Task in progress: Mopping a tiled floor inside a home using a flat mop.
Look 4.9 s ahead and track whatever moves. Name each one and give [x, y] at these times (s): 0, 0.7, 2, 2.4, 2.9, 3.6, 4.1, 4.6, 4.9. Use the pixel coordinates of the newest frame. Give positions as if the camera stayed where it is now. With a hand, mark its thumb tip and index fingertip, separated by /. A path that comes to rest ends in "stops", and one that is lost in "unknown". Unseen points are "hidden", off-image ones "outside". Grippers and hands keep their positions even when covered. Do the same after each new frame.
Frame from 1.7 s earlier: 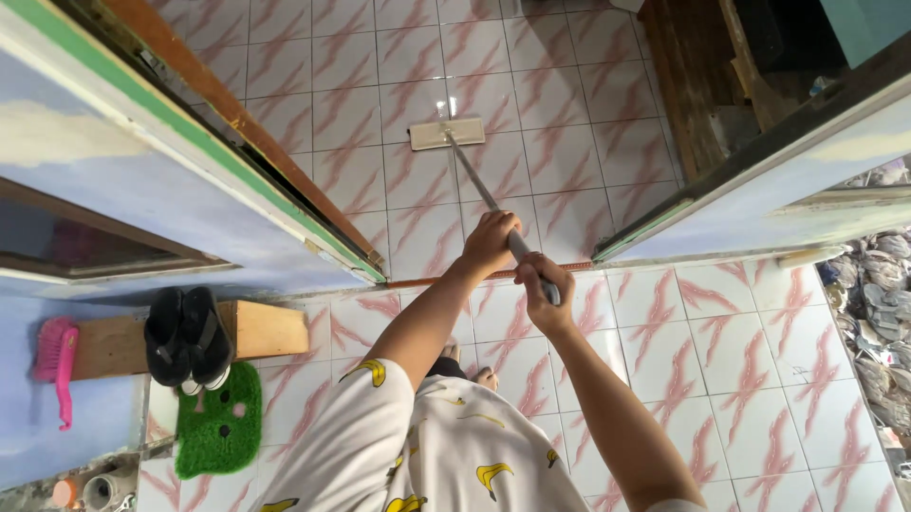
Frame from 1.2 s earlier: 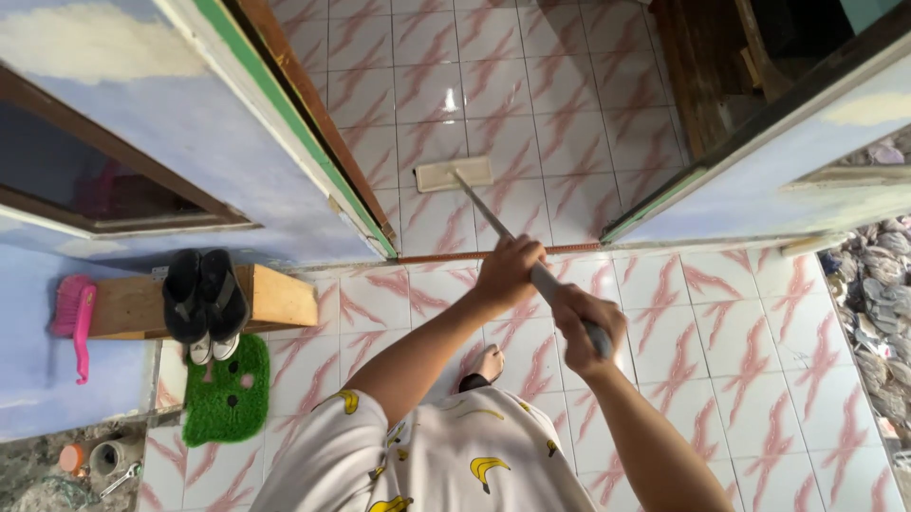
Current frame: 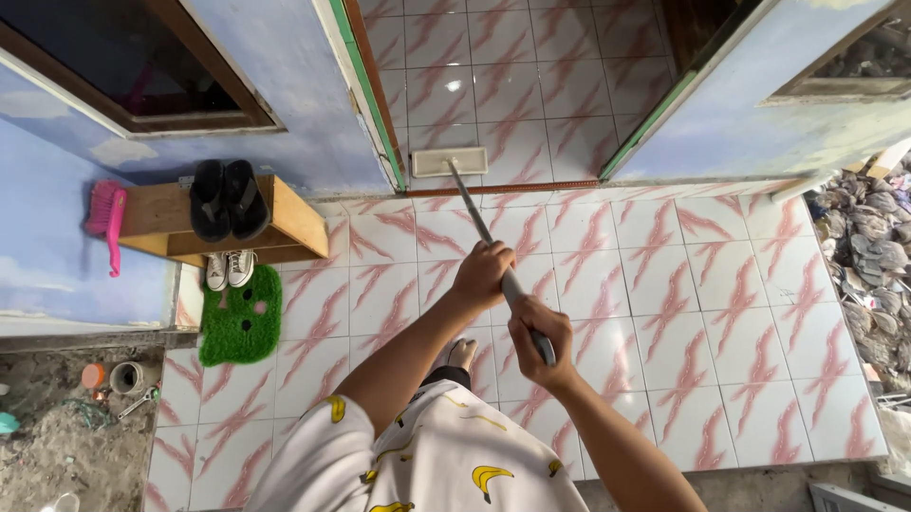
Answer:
flat mop with grey handle: [477, 218] [493, 282] [547, 282] [562, 273] [558, 177] [567, 70] [636, 148] [719, 186] [724, 152]
left hand: [508, 278]/[509, 269] [519, 328]/[521, 320] [565, 324]/[566, 316] [576, 317]/[576, 309] [562, 232]/[567, 224] [577, 149]/[584, 113] [643, 198]/[652, 174] [733, 235]/[732, 225] [745, 212]/[744, 202]
right hand: [516, 316]/[520, 325] [530, 389]/[533, 400] [584, 387]/[587, 398] [594, 378]/[597, 388] [573, 263]/[579, 271] [591, 130]/[589, 128] [720, 214]/[718, 216] [901, 244]/[880, 253] outside

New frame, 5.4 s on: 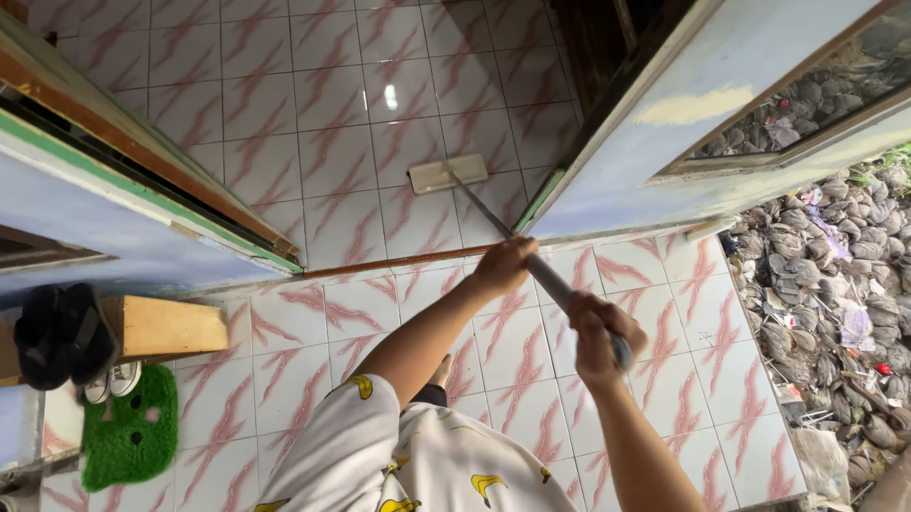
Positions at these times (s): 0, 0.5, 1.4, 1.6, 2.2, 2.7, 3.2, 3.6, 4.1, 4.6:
flat mop with grey handle: [495, 222] [462, 126] [543, 318] [553, 352] [535, 314] [470, 197] [443, 89] [437, 19] outside outside
left hand: [534, 262]/[532, 259] [479, 197]/[482, 154] [584, 342]/[578, 337] [596, 370]/[585, 364] [564, 337]/[564, 331] [506, 243]/[495, 227] [479, 142]/[475, 111] [469, 76]/[467, 62] [431, 27]/[428, 4] [424, 49]/[426, 43]
right hand: [592, 313]/[583, 324] [482, 183]/[483, 185] [695, 460]/[678, 466] [712, 511]/outside [672, 451]/[672, 481] [518, 288]/[515, 297] [475, 133]/[472, 143] [466, 57]/[459, 60] outside outside

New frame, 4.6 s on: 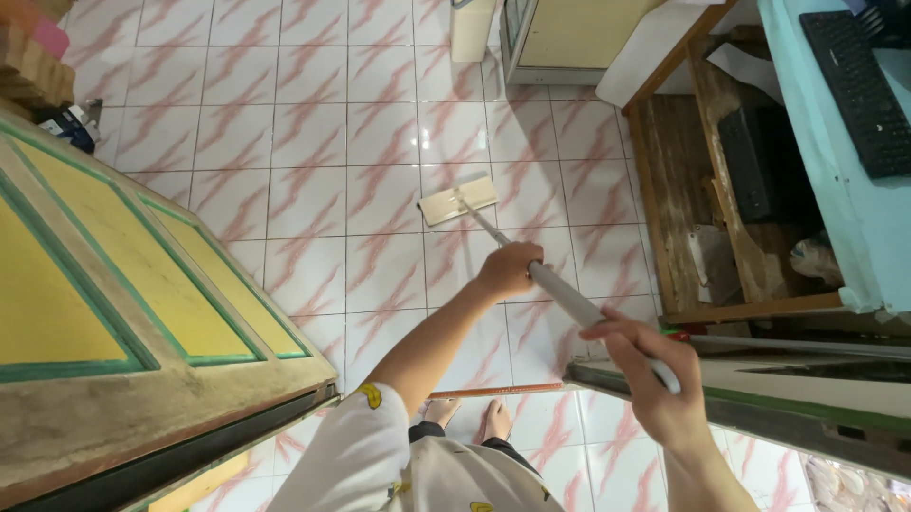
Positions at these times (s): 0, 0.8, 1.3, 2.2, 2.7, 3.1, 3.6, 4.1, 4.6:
flat mop with grey handle: [495, 233] [451, 236] [452, 409] [406, 465] [366, 291] [365, 183] [363, 219] [389, 460] [384, 496]
left hand: [534, 273]/[537, 266] [485, 286]/[484, 260] [507, 433]/[505, 421] [455, 455]/[459, 446] [417, 324]/[412, 316] [401, 236]/[394, 196] [404, 274]/[400, 244] [458, 460]/[461, 453] [457, 483]/[440, 482]
right hand: [610, 333]/[590, 328] [499, 320]/[487, 324] outside outside [403, 408]/[402, 424] [373, 258]/[384, 266] [382, 309]/[403, 316] outside outside

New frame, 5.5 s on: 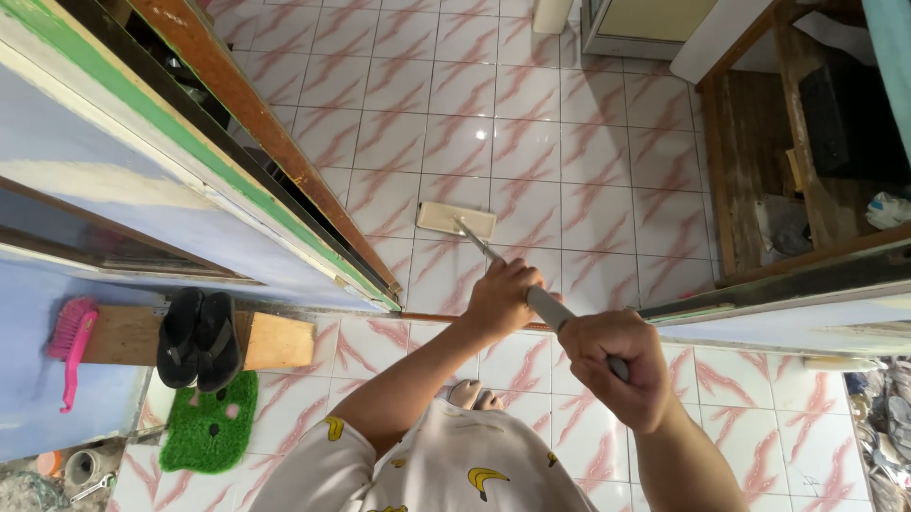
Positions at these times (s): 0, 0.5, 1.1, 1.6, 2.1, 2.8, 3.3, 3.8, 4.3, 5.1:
flat mop with grey handle: [487, 252] [464, 193] [526, 311] [620, 447] [564, 377] [616, 352] [628, 312] [545, 181] [522, 129] [443, 134]
left hand: [555, 299]/[533, 292] [501, 229]/[491, 219] [570, 316]/[556, 314] [657, 400]/[635, 402] [596, 380]/[578, 376] [640, 369]/[626, 363] [639, 340]/[630, 333] [560, 232]/[555, 223] [550, 182]/[540, 169] [477, 178]/[473, 166]
right hand: [578, 362]/[615, 369] [489, 282]/[516, 282] [630, 413]/[661, 418] outside [662, 505]/[672, 510] [710, 477]/[725, 494] [685, 435]/[697, 446] [558, 276]/[569, 282] [550, 199]/[556, 206] [495, 192]/[500, 197]

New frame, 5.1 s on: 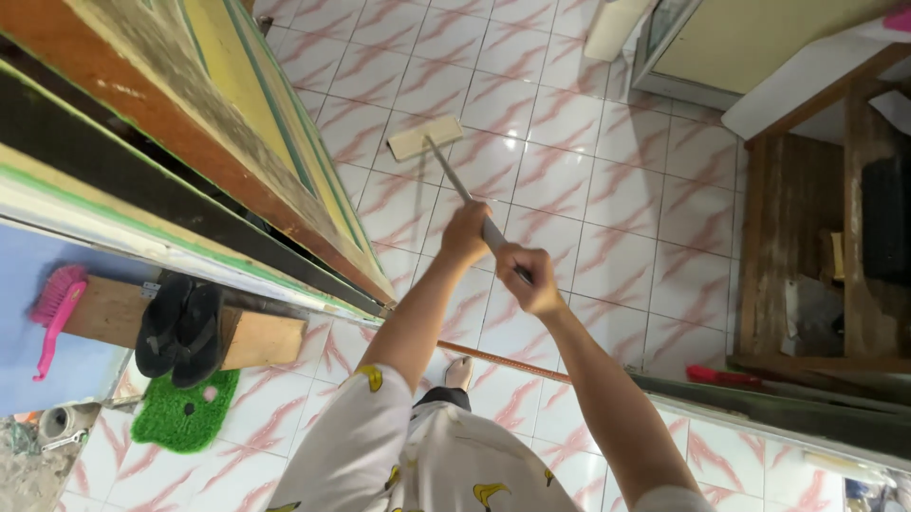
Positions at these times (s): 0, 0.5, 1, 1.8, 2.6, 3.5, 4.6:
flat mop with grey handle: [460, 188] [446, 169] [424, 129] [494, 73] [451, 87] [413, 100] [467, 116]
left hand: [491, 233]/[488, 219] [491, 212]/[487, 201] [466, 172]/[459, 159] [536, 120]/[515, 108] [496, 127]/[470, 107] [446, 138]/[443, 127] [529, 127]/[508, 119]
right hand: [505, 272]/[510, 280] [526, 236]/[536, 248] [491, 186]/[500, 194] [592, 103]/[608, 98] [536, 109]/[539, 107] [486, 155]/[491, 145] [581, 97]/[578, 99]

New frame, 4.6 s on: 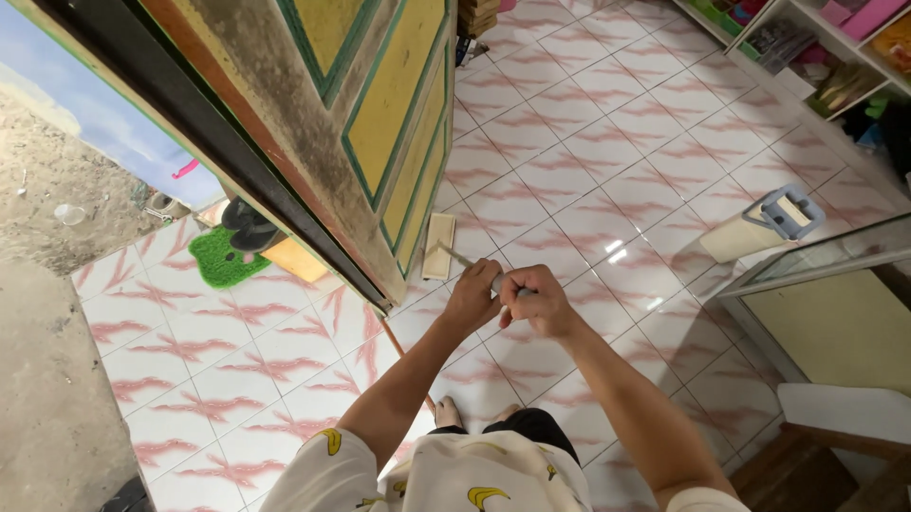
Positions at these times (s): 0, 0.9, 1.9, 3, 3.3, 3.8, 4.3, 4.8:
flat mop with grey handle: [464, 262] [569, 239] [623, 216] [625, 107] [624, 68] [614, 39] [725, 66] [659, 25]
left hand: [508, 292]/[498, 278] [593, 250]/[589, 252] [641, 266]/[641, 244] [636, 152]/[633, 139] [633, 104]/[630, 97] [623, 88]/[618, 67] [736, 108]/[730, 100] [654, 65]/[656, 59]
right hand: [518, 309]/[519, 308] [647, 279]/[642, 287] [684, 271]/[690, 284] [686, 144]/[688, 150] [683, 79]/[682, 79] [653, 51]/[658, 63] [807, 69]/[821, 75] [712, 26]/[721, 38]

